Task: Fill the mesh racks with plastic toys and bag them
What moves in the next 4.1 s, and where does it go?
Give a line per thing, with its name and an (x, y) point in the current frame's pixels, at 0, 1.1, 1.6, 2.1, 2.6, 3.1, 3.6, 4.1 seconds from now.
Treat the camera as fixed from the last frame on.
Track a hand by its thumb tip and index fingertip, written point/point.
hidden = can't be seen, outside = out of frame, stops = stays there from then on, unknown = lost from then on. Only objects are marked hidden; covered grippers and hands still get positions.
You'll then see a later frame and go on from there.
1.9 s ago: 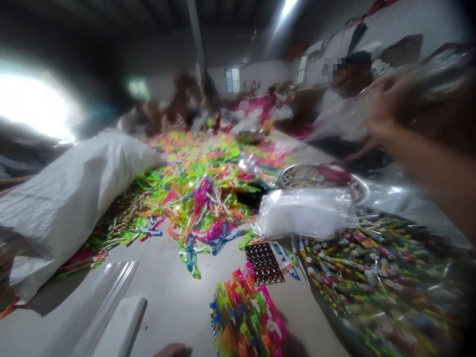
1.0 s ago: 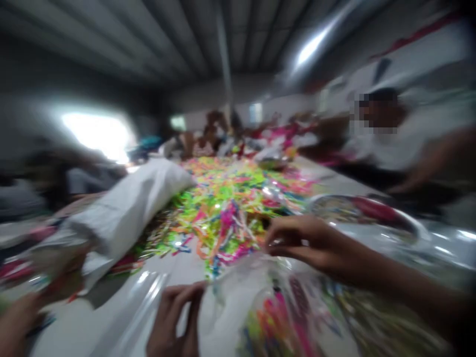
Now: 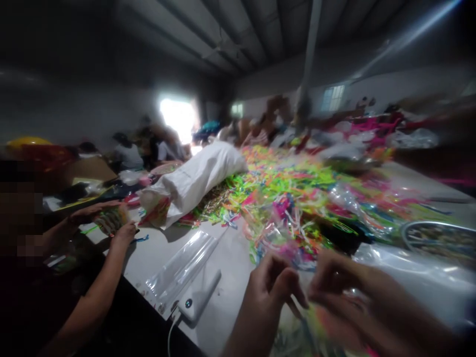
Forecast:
clear plastic bag: (297, 273) (237, 254) (251, 261) (255, 277) (262, 268) (269, 274) (265, 255) (266, 276)
left hand: (292, 267)/(289, 285) (245, 283)/(258, 290) (231, 286)/(222, 286) (252, 297)/(246, 291) (243, 284)/(246, 279) (245, 276)/(248, 269) (259, 316)/(247, 269) (248, 303)/(250, 279)
right hand: (308, 301)/(314, 301) (283, 241)/(264, 237) (295, 238)/(280, 237) (289, 261)/(269, 264) (299, 254)/(272, 247) (306, 270)/(286, 268) (293, 246)/(278, 238) (300, 271)/(283, 260)

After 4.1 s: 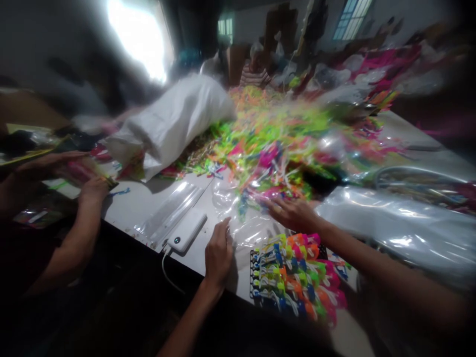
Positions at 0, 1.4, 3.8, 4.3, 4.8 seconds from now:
clear plastic bag: (245, 216) (236, 212) (287, 264) stops
mesh rack filled with colorful toys: (295, 278) (295, 278) outside outside outside
left hand: (228, 237)/(231, 219) (228, 247)/(223, 226) (254, 287)/(252, 284) (256, 303)/(256, 300) (250, 289)/(253, 307)

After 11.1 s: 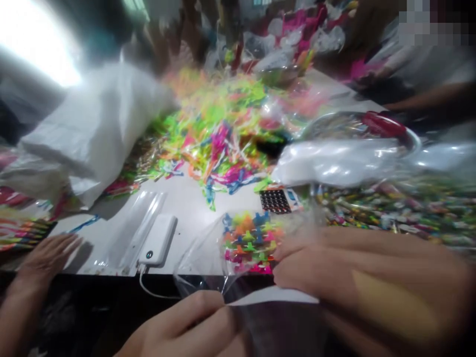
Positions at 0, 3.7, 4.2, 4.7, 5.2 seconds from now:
empty black mesh rack: (275, 201) (275, 201) (275, 201) (279, 203) (247, 234)

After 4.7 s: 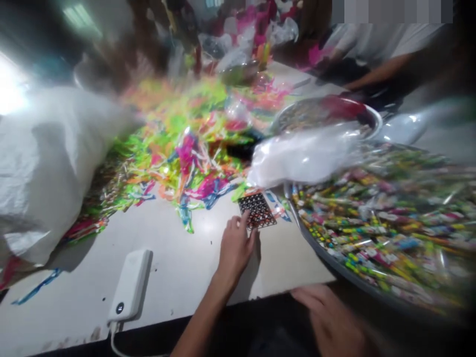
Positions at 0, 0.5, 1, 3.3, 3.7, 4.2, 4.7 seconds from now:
empty black mesh rack: (257, 210) (225, 253) (244, 245) (244, 257) stops
bunch of colorful plastic toys: hidden hidden hidden (201, 217) (195, 221) (193, 218) (191, 223)
orange and white plastic toy: hidden (257, 230) (250, 201) hidden hidden hidden hidden
orange plastic toy: hidden hidden hidden hidden (214, 176) (237, 192) (225, 215)
left hand: (252, 230)/(249, 216) (221, 279)/(224, 271) (232, 248)/(237, 241) (223, 226)/(228, 220) (223, 226)/(229, 221) (225, 229)/(227, 214) (214, 219)/(218, 214)

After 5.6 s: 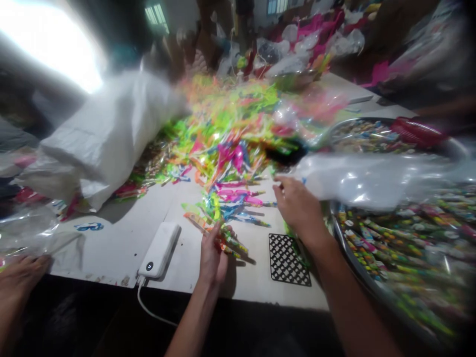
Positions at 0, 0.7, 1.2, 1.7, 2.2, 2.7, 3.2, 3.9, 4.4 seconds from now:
bunch of colorful plastic toys: (218, 232) (214, 226) (200, 237) (211, 236) (218, 233) (212, 240) (231, 247) (214, 234) (231, 237)
blue plastic toy: (245, 216) (238, 213) (261, 193) (253, 213) hidden hidden hidden hidden hidden
lime and white plastic toy: hidden hidden hidden hidden (259, 219) (248, 216) (249, 237) hidden hidden
green and white plastic toy: hidden hidden hidden hidden hidden hidden hidden (298, 228) (262, 249)
left hand: (223, 223)/(219, 222) (233, 239)/(232, 248) (219, 236)/(218, 242) (229, 235)/(228, 231) (241, 236)/(240, 232) (227, 237)/(225, 240) (237, 243)/(241, 246) (237, 246)/(231, 241) (248, 256)/(246, 243)
right hand: (278, 189)/(276, 183) (249, 217)/(246, 209) (275, 204)/(277, 207) (267, 216)/(271, 229) (240, 256)/(232, 236) (257, 220)/(255, 219) (254, 233)/(249, 237) (304, 240)/(301, 225) (272, 229)/(268, 219)

